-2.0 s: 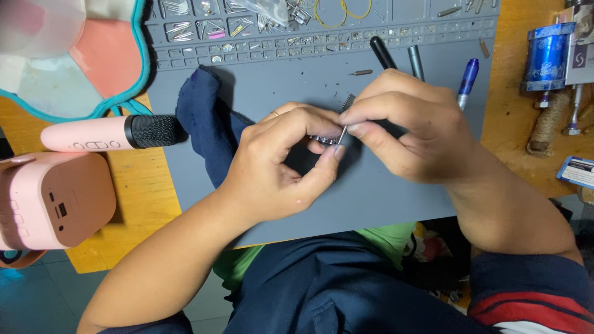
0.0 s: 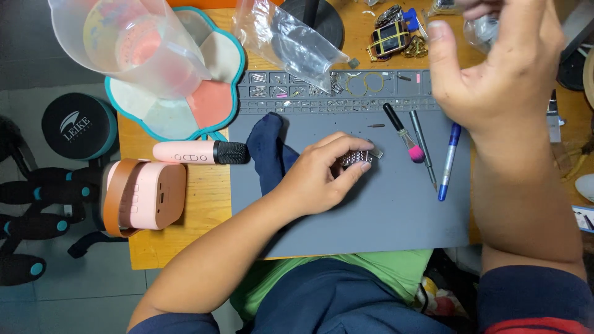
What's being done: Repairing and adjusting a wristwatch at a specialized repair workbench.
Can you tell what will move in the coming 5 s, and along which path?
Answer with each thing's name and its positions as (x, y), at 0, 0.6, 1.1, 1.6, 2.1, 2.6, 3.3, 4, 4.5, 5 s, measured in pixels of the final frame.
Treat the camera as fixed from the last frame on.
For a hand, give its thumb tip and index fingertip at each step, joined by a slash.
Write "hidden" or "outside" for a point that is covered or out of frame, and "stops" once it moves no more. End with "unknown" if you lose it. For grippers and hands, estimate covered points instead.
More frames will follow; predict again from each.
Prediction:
silver wristwatch with metal band: (354, 159) (355, 160) (354, 157) (347, 163) (345, 161) (349, 159) (351, 153) (348, 152) (343, 161) (339, 156)
thin silver spring bar: hidden hidden hidden hidden (350, 148) (356, 148) (359, 152) (362, 147) (381, 91) hidden
left hand: (362, 168)/(368, 151) (363, 171)/(369, 155) (359, 166)/(368, 147) (340, 146)/(353, 137) (343, 157)/(339, 141) (346, 159)/(344, 147) (352, 163)/(349, 153) (347, 160)/(343, 142) (343, 150)/(343, 138) (311, 133)/(309, 117)

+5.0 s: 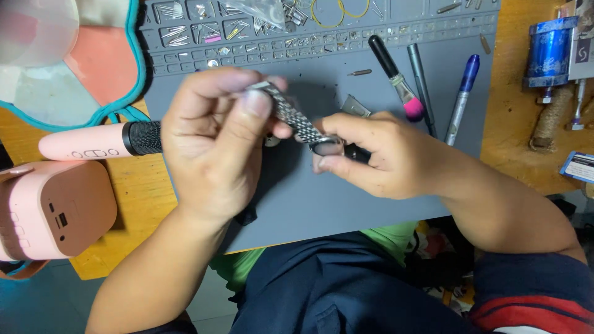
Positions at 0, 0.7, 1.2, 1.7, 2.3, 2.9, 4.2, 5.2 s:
silver wristwatch with metal band: (311, 135) (319, 109) (331, 158) (338, 149) (334, 141) (314, 150) (346, 158) hidden
small metal pin punch: (360, 72) (360, 72) (360, 72) (361, 76) (329, 127) hidden hidden hidden
silver folding watch clasp: (355, 106) (355, 106) (355, 106) (355, 106) (355, 106) (355, 106) (355, 106) (346, 132)
left hand: (261, 106)/(253, 78) (268, 119)/(279, 98) (322, 167)/(321, 157) (323, 149)/(324, 134) (318, 129)/(319, 122) (315, 119)/(333, 148) (328, 172)/(325, 162) (337, 140)/(337, 112)
right hand: (331, 165)/(308, 140) (373, 124)/(360, 120) (363, 167)/(363, 148) (363, 77)/(364, 75) (349, 130)/(336, 124) (355, 111)/(371, 102) (368, 123)/(388, 106) (354, 151)/(358, 120)

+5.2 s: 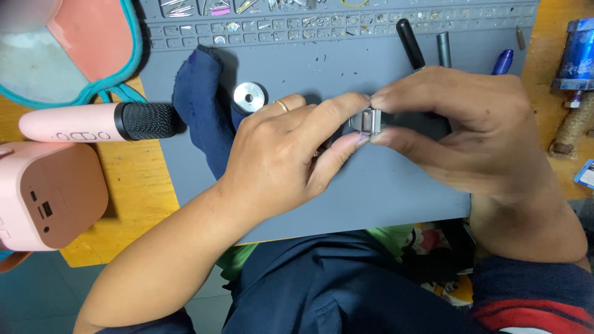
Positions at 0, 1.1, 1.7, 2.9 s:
silver wristwatch with metal band: hidden (331, 152) (346, 119) (348, 130)
silver folding watch clasp: (368, 122) (367, 94) (356, 52) (350, 41)
left hand: (357, 130)/(363, 98) (343, 116)/(342, 82) (333, 120)/(320, 86) (342, 138)/(318, 131)
right hand: (373, 143)/(382, 108) (401, 94)/(395, 102) (418, 36)/(418, 48) (371, 51)/(365, 24)

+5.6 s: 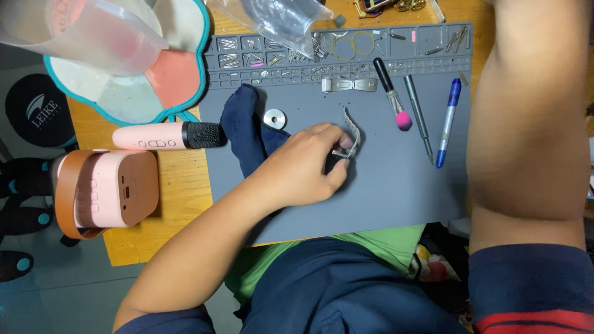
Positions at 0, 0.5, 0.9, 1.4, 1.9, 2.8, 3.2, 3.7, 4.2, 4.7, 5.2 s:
silver wristwatch with metal band: (347, 144) (347, 128) (340, 130) (337, 132) (336, 130) (337, 125) (349, 121) (349, 120) (346, 118) (328, 122) (332, 123)
small metal pin punch: hidden hidden (342, 138) (339, 142) (340, 142) (340, 142) (341, 143) (344, 146) (339, 145) (361, 125) (356, 126)
left hand: (343, 164)/(345, 149) (338, 146)/(342, 136) (332, 141)/(335, 131) (330, 141)/(333, 132) (330, 139)/(333, 131) (329, 139)/(332, 129) (328, 140)/(331, 127) (331, 140)/(334, 128) (333, 140)/(334, 132) (332, 127)/(336, 132) (330, 126)/(337, 134)

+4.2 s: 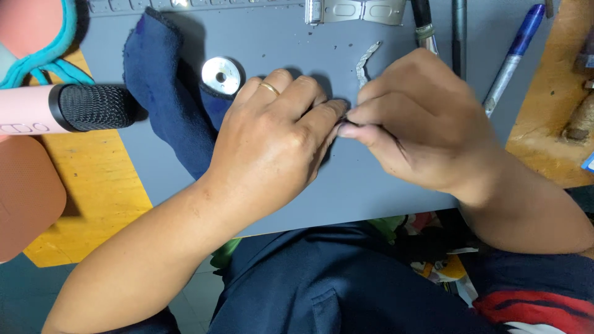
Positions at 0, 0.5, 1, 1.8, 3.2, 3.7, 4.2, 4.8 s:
silver wristwatch with metal band: (361, 79) (332, 96) (339, 97) (344, 122) (367, 137) (371, 133) (363, 147) (348, 137)
small metal pin punch: (345, 121) (383, 89) (374, 91) (379, 86) stops
left hand: (338, 117)/(339, 102) (339, 106)/(345, 113) (336, 104)/(346, 117) (340, 106)/(342, 128) (376, 139)/(361, 156) (376, 135)/(360, 152) (387, 149)/(367, 168) (352, 118)/(363, 127)
right hand: (344, 121)/(356, 122) (387, 88)/(386, 82) (372, 99)/(373, 87) (524, 0)/outside unknown

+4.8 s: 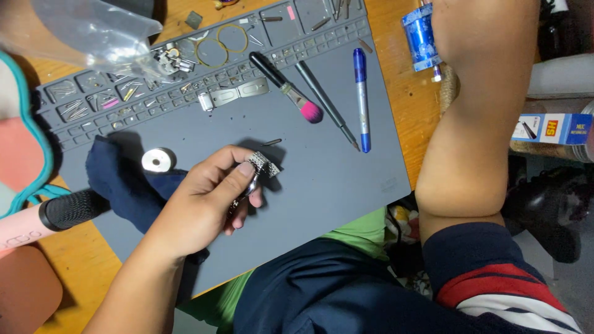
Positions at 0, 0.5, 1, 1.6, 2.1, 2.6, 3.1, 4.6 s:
silver wristwatch with metal band: (251, 181) (250, 178) (248, 173) (232, 170) (231, 169) (230, 167) (230, 167) (222, 177)
steel tweezers: hidden hidden hidden (294, 63) (314, 55) (288, 66) (310, 117) (314, 184)
black brush with pink bristles: (286, 87) (286, 87) (286, 87) (262, 74) (285, 70) (256, 73) hidden hidden
slim gray screwdriver: (327, 104) (327, 104) (327, 104) (327, 104) (323, 101) (308, 83) (288, 60) (288, 60)
blue and silver marker: (361, 99) (361, 99) (361, 99) (361, 99) (343, 127) (333, 133) stops
left hand: (247, 168)/(263, 170) (242, 159)/(255, 175) (240, 159)/(260, 164) (223, 157)/(243, 160) (222, 157)/(242, 161) (221, 154)/(242, 157) (224, 156)/(241, 154) (213, 159)/(240, 168)

